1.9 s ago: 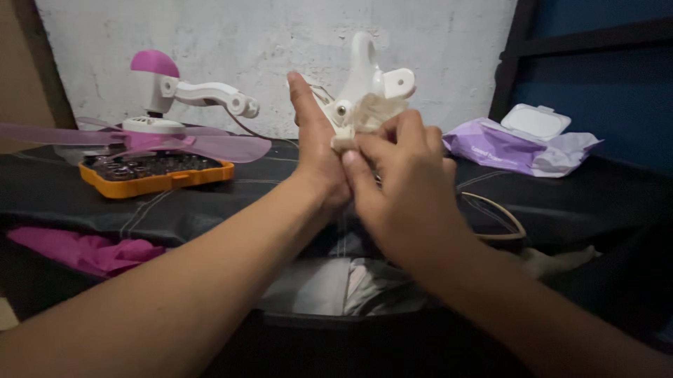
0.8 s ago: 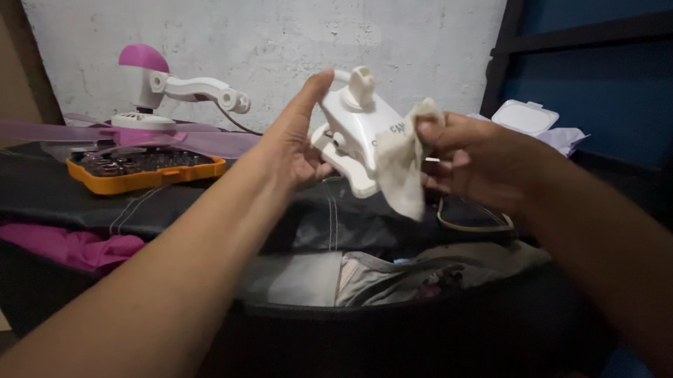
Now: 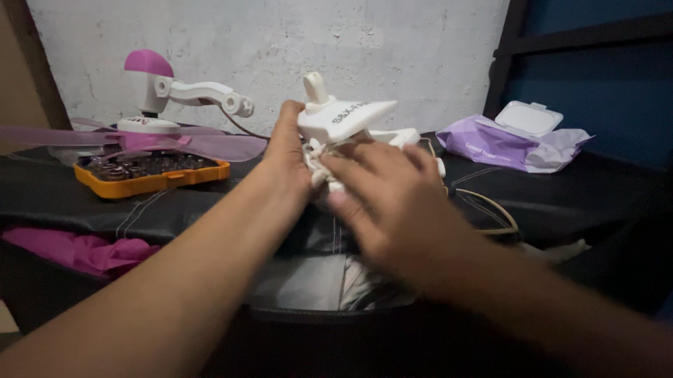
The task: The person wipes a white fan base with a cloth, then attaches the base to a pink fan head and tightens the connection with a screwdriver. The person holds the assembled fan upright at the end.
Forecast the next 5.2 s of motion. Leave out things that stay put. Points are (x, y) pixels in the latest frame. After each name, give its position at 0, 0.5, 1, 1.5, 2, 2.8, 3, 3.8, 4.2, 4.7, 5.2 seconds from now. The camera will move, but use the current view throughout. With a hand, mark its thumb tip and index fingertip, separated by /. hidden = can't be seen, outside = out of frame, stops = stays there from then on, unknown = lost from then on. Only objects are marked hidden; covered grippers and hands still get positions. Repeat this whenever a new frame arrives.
white clip fan base: (347, 124) (350, 135) (346, 141) (349, 128) (345, 126) (363, 105) (377, 102) (394, 99) (393, 115) (390, 139) (396, 146)
off-white wiping cloth: (324, 168) (361, 162) (355, 160) (360, 152) (335, 170) (413, 146) (386, 158) (463, 54) (466, 86) (443, 112) (416, 107)
left hand: (305, 103)/(341, 113) (310, 108)/(339, 114) (313, 107)/(345, 110) (314, 105)/(344, 110) (306, 103)/(350, 104) (293, 81)/(333, 120) (306, 78)/(327, 121) (310, 57)/(347, 81) (343, 77)/(347, 73) (406, 121)/(371, 78) (345, 63)/(392, 104)
right hand: (352, 204)/(343, 173) (383, 160)/(375, 173) (390, 166)/(379, 183) (384, 169)/(383, 168) (362, 193)/(355, 165) (400, 134)/(399, 132) (376, 149)/(386, 117) (433, 77)/(435, 62) (437, 94)/(455, 98) (410, 127)/(395, 72) (413, 113)/(403, 117)

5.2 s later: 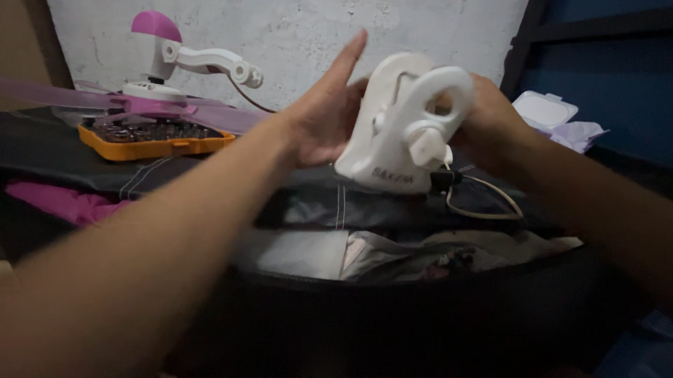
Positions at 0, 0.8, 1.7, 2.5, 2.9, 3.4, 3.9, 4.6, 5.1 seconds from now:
white clip fan base: (405, 126) (408, 119) (414, 132) (396, 97) (384, 67) (371, 74) (359, 78) (364, 92) (363, 78)
off-white wiping cloth: (429, 84) (388, 75) (409, 83) (409, 59) (409, 47) (433, 58) (372, 101) (364, 101) (362, 101)
left hand: (357, 32)/(403, 82) (380, 38)/(460, 81) (377, 63)/(437, 97) (336, 34)/(427, 84) (309, 19)/outside (303, 65)/(381, 62) (294, 60)/(370, 57) (295, 66)/(384, 51) (286, 71)/(361, 77)
right hand: (426, 92)/(414, 96) (377, 68)/(354, 44) (404, 66)/(413, 55) (417, 20)/(411, 18) (407, 20)/(401, 12) (416, 44)/(412, 46) (348, 152)/(353, 109) (376, 140)/(354, 114) (341, 134)/(317, 97)

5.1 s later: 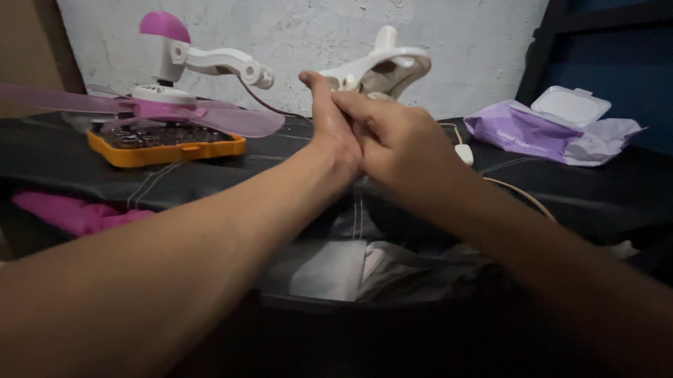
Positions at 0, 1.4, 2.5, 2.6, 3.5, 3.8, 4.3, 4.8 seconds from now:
white clip fan base: (376, 73) (366, 86) (366, 82) (386, 77) (383, 92) (376, 89) (353, 71) (363, 85)
off-white wiping cloth: (379, 98) (374, 95) (363, 90) (366, 93) (391, 121) (399, 141) (426, 159) (378, 110)
left hand: (297, 67)/(374, 73) (303, 84)/(373, 72) (303, 88)/(381, 84) (321, 80)/(401, 88) (320, 78)/(401, 79) (316, 78)/(389, 78) (291, 79)/(366, 75) (309, 80)/(378, 73)
right hand: (356, 133)/(331, 94) (398, 120)/(386, 100) (370, 114)/(371, 104) (370, 97)/(372, 95) (385, 109)/(389, 122) (398, 119)/(395, 137) (461, 150)/(416, 121) (409, 142)/(397, 116)

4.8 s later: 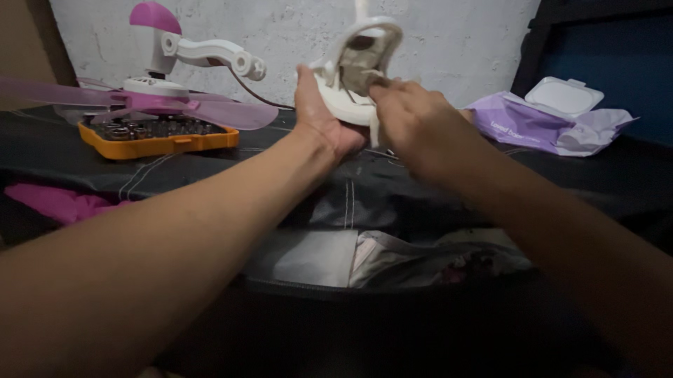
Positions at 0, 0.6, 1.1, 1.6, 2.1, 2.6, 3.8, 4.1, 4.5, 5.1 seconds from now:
white clip fan base: (355, 71) (352, 78) (382, 74) (400, 73) (399, 67) (376, 57) (374, 58) (395, 63) (373, 71) (431, 58)
off-white wiping cloth: (370, 97) (363, 144) (372, 135) (393, 104) (383, 111) (350, 95) (352, 101) (365, 91) (363, 115) (492, 18)
left hand: (301, 67)/(370, 59) (294, 72)/(358, 64) (306, 50)/(398, 63) (333, 50)/(418, 62) (313, 47)/(405, 54) (317, 63)/(389, 61) (328, 58)/(389, 63) (357, 69)/(414, 73) (338, 63)/(384, 68) (348, 33)/(439, 64)
right hand: (401, 128)/(390, 102) (380, 146)/(375, 130) (389, 133)/(377, 102) (400, 107)/(389, 103) (405, 105)/(393, 78) (366, 116)/(356, 84) (371, 105)/(373, 92) (381, 78)/(381, 102) (371, 137)/(375, 108) (481, 37)/(470, 46)

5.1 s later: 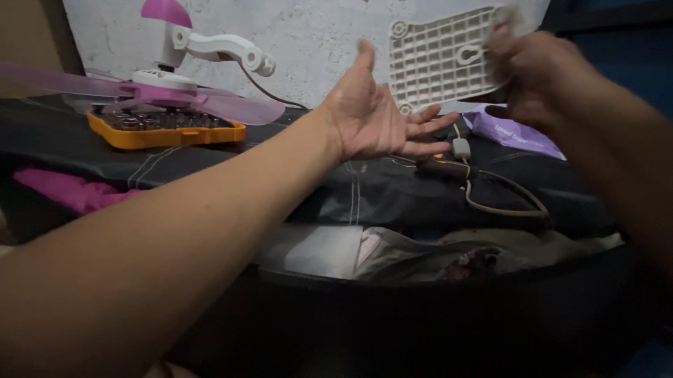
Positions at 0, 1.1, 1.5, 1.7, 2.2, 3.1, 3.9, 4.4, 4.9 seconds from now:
white clip fan base: (444, 61) (400, 76) (403, 67) (407, 73) (430, 80) (445, 92) (477, 102) (448, 78) (423, 73)
off-white wiping cloth: (507, 23) (415, 125) (420, 64) (408, 51) (539, 1) (437, 47) (450, 27) (502, 73) (475, 18)
left hand: (362, 32)/(452, 67) (340, 27)/(428, 41) (361, 23)/(427, 55) (379, 26)/(406, 58) (387, 20)/(468, 65) (405, 41)/(432, 43) (454, 60)/(462, 52) (396, 15)/(464, 56) (351, 30)/(428, 39)
right hand: (496, 42)/(483, 51) (425, 128)/(413, 120) (453, 41)/(443, 59) (422, 38)/(424, 75) (477, 41)/(459, 56) (434, 33)/(413, 25) (436, 29)/(422, 58) (507, 49)/(495, 57) (463, 26)/(446, 66)

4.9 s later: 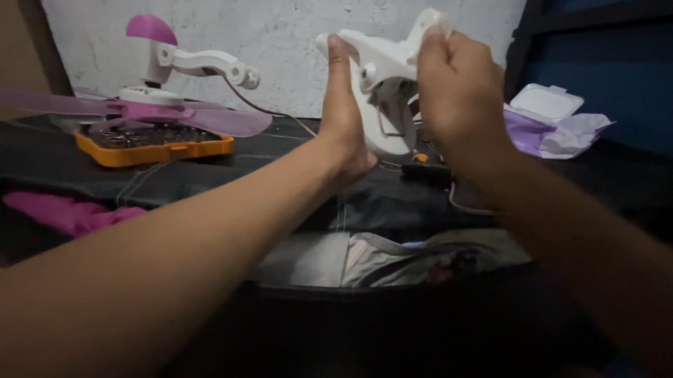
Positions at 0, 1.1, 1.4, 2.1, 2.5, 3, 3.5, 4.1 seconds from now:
white clip fan base: (387, 82) (397, 143) (403, 142) (399, 134) (399, 134) (399, 134) (399, 142) (360, 123)
off-white wiping cloth: (442, 26) (411, 131) (431, 132) (257, 49) (257, 51) (473, 25) (452, 85) (428, 154)
pink fan head with blades: (153, 84) (153, 84) (153, 84) (159, 77) (170, 80) (161, 79) (161, 82) (151, 85)
left hand: (323, 41)/(400, 47) (331, 85)/(318, 112) (211, 57)/(240, 90) (220, 39)/(240, 54) (245, 57)/(265, 55) (222, 46)/(246, 61) (246, 60)/(256, 79) (257, 62)/(264, 74)
right hand: (430, 34)/(418, 73) (421, 115)/(414, 119) (439, 106)/(440, 110) (269, 39)/(271, 37) (257, 66)/(272, 62) (454, 26)/(456, 17) (415, 130)/(437, 125) (385, 108)/(396, 115)

